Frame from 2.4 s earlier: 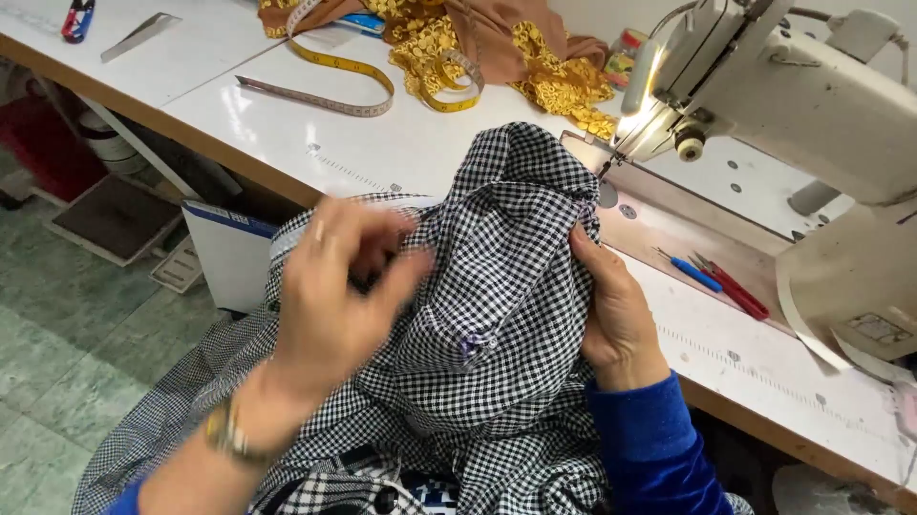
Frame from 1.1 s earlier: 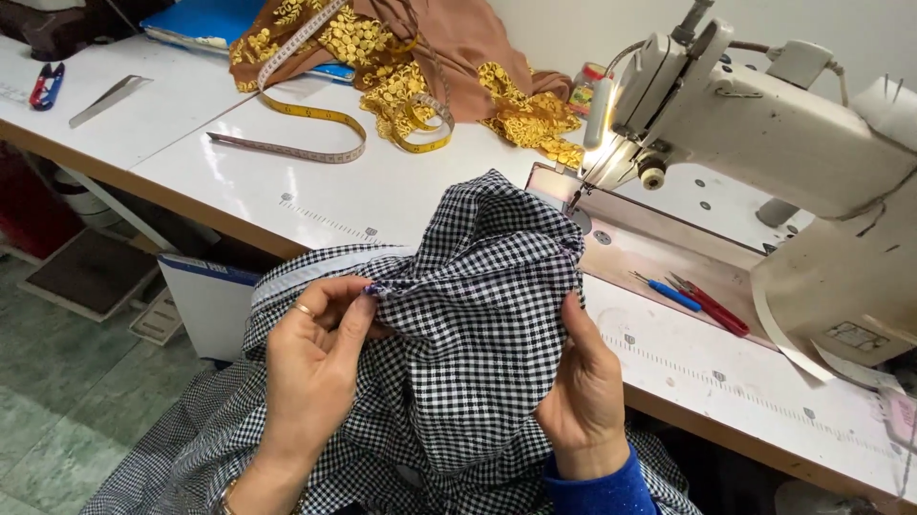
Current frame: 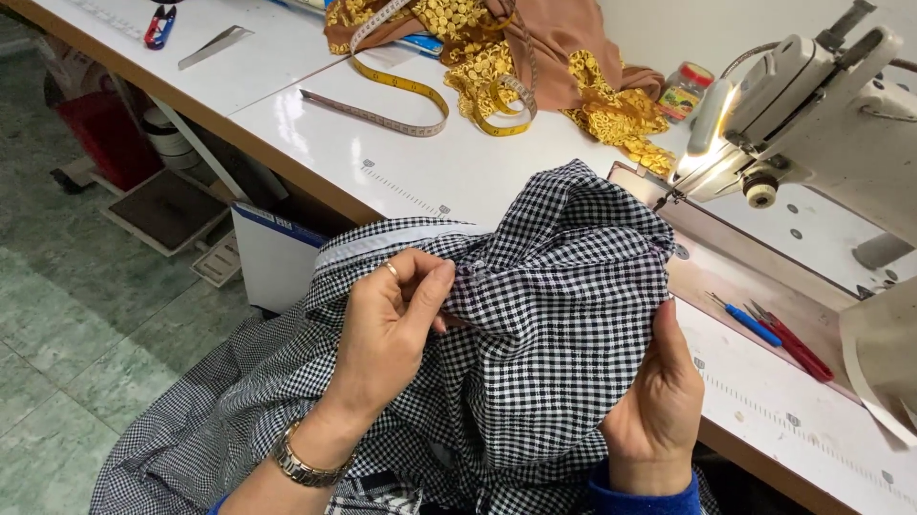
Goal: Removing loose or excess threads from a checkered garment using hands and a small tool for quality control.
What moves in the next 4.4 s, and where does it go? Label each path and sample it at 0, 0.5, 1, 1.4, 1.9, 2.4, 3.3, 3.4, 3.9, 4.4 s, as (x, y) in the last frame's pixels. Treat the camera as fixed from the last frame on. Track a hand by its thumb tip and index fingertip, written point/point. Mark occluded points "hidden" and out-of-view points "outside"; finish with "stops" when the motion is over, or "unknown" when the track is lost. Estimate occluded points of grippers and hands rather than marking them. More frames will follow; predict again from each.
left hand: (448, 271)/(457, 293) (433, 268)/(462, 278) (473, 284)/(477, 289) (460, 263)/(470, 278) (477, 275)/(481, 280) (478, 301)/(517, 295) (473, 314)/(512, 298) (476, 310)/(512, 298) (473, 283)/(505, 266) (471, 285)/(494, 284)

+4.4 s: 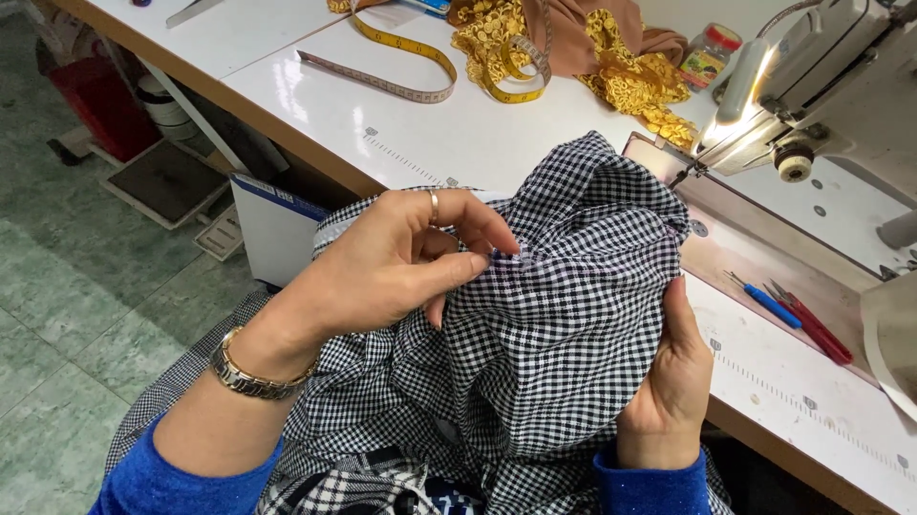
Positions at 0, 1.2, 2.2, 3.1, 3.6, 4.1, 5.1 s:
black-and-white checkered garment: (493, 340) (512, 333) (483, 338) (506, 338) (498, 340) (495, 331) (515, 320)
left hand: (486, 261)/(511, 260) (460, 244)/(470, 232) (468, 241)/(476, 222) (511, 298)/(466, 228) (513, 235)/(510, 243) (504, 223)/(505, 232) (461, 241)/(468, 232)
right hand: (676, 284)/(652, 256) (668, 290)/(647, 261) (674, 285)/(648, 254) (691, 294)/(665, 263) (696, 292)/(664, 261) (686, 290)/(658, 259) (667, 293)/(639, 264)

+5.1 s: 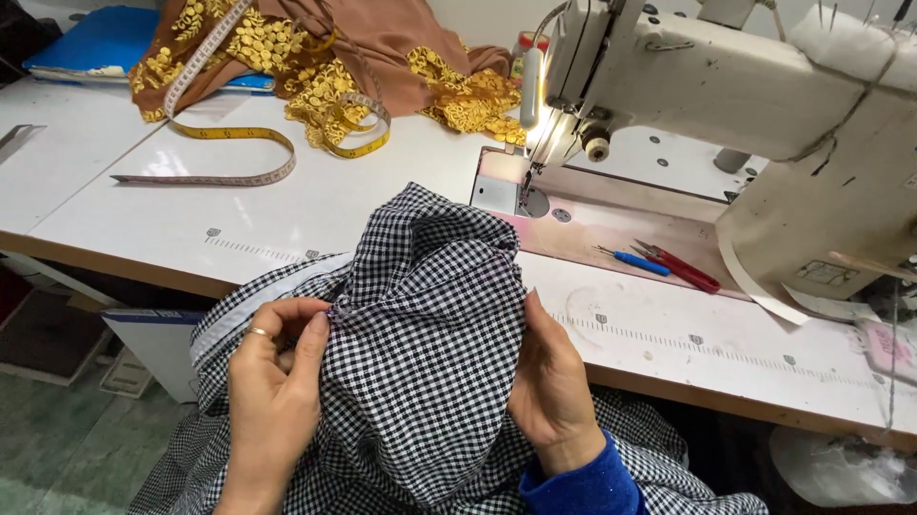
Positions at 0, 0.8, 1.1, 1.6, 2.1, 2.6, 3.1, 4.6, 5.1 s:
black-and-white checkered garment: (401, 379) (397, 380) (406, 379) (404, 402) (402, 410) (449, 419) (445, 438) (452, 415) (428, 413)
left hand: (321, 323)/(327, 310) (318, 322)/(322, 310) (409, 380)/(275, 310) (374, 366)/(404, 326) (412, 411)/(410, 332) (461, 381)/(484, 337) (483, 338)/(508, 349) (428, 357)/(469, 355) (428, 324)/(450, 299)
right hand: (533, 300)/(505, 279) (522, 303)/(498, 280) (509, 312)/(488, 286) (474, 331)/(448, 349) (477, 309)/(466, 294) (548, 323)/(545, 303) (528, 301)/(522, 257) (567, 301)/(565, 323) (521, 370)/(520, 358)

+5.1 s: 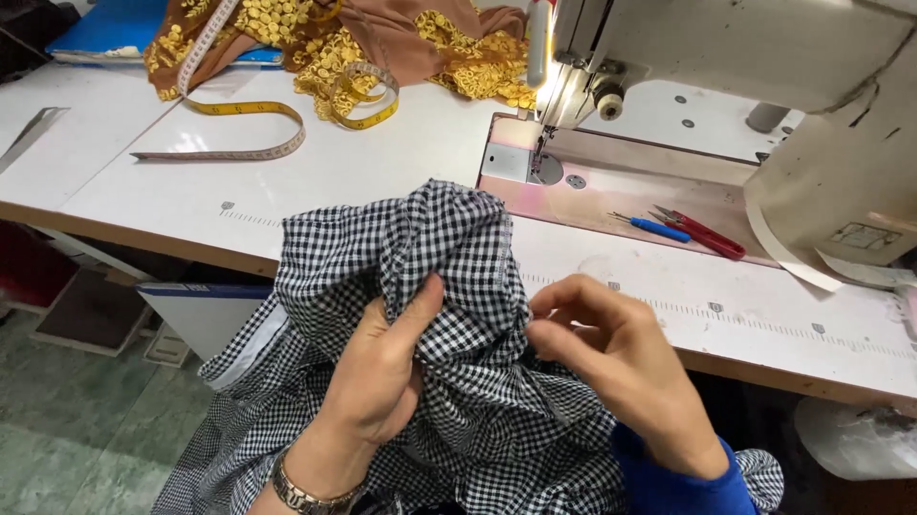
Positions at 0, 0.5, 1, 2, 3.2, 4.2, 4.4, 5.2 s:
black-and-white checkered garment: (437, 372) (441, 374) (471, 380) (478, 389) (474, 405) (485, 410) (487, 409) (490, 398)
left hand: (435, 285)/(458, 262) (435, 268)/(473, 289) (440, 273)/(496, 265) (439, 280)/(444, 258) (369, 327)/(375, 323) (381, 352)/(389, 353) (376, 350)/(384, 351) (391, 361)/(399, 361)
right hand: (529, 330)/(529, 319) (578, 272)/(576, 277) (604, 325)/(601, 314) (623, 321)/(625, 301) (573, 339)/(561, 332) (595, 333)/(571, 322) (603, 302)/(591, 305) (637, 302)/(618, 285)

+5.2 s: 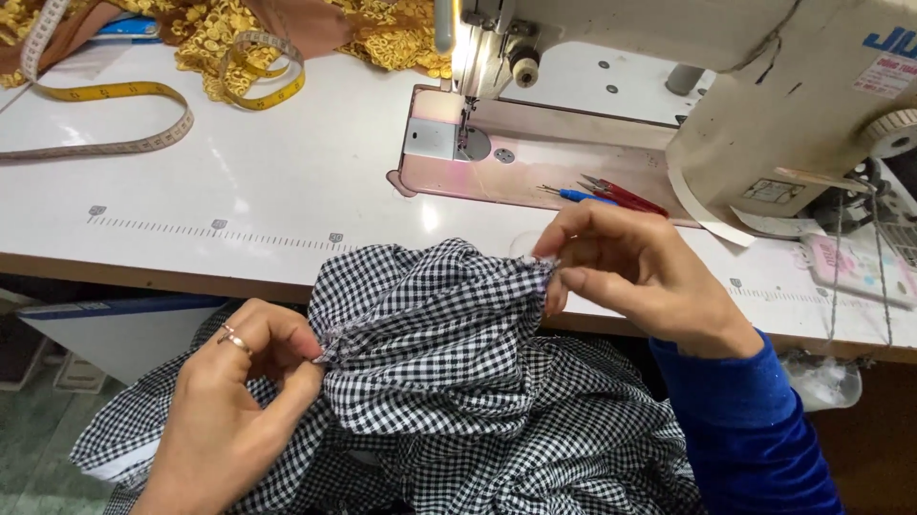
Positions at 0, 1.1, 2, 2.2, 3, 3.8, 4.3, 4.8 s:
black-and-white checkered garment: (415, 393) (435, 402) (478, 356) (480, 346) (442, 387) (438, 395) stops
red thread snips: (628, 197) (628, 197) (628, 197) (628, 197) (623, 185) (548, 313) stops
left hand: (307, 365)/(315, 365) (423, 398)/(421, 366) (469, 286)/(463, 254) (468, 281)/(466, 235) (494, 293)/(481, 246) (483, 283)/(494, 271) (483, 284)/(492, 277) (481, 284)/(492, 280)
right hand: (558, 274)/(539, 258) (620, 253)/(626, 235) (659, 244)/(644, 212) (583, 348)/(552, 332) (634, 199)/(605, 175) (554, 282)/(509, 302) (550, 282)/(513, 316) (547, 281)/(513, 321)

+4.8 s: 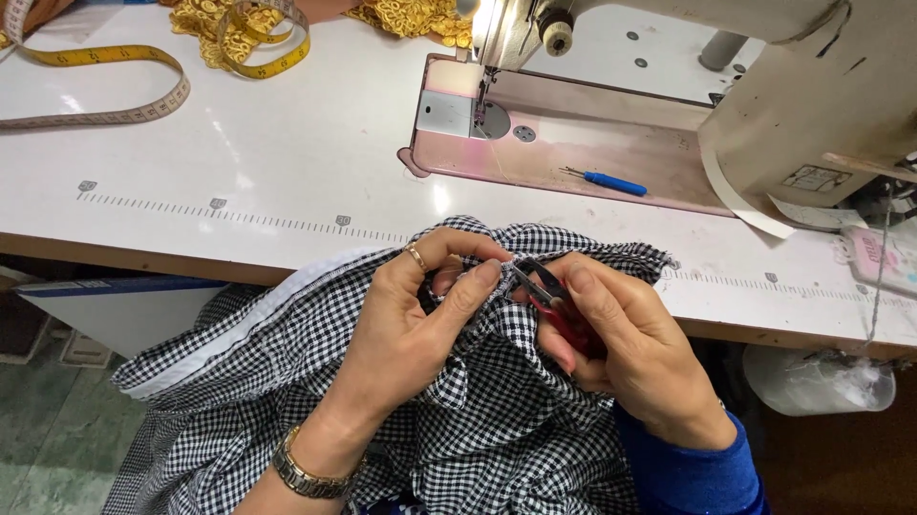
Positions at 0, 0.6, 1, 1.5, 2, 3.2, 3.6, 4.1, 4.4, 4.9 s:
red thread snips: (562, 308) (556, 314) (553, 316) (551, 319) (584, 282) (590, 307) (556, 317) (556, 325) (553, 316) (547, 318)
left hand: (496, 270)/(508, 266) (493, 268)/(502, 271) (501, 286)/(505, 278) (503, 295)/(507, 287) (500, 282)/(512, 258) (507, 289)/(506, 299) (507, 285)/(504, 304) (509, 295)/(508, 306) stops
right hand: (568, 268)/(528, 309) (564, 274)/(519, 312) (560, 276)/(529, 312) (537, 280)/(520, 326) (529, 281)/(517, 273) (606, 289)/(566, 286) (567, 306)/(542, 321) (563, 296)/(537, 321) (557, 297)/(549, 330) (543, 293)/(572, 337)

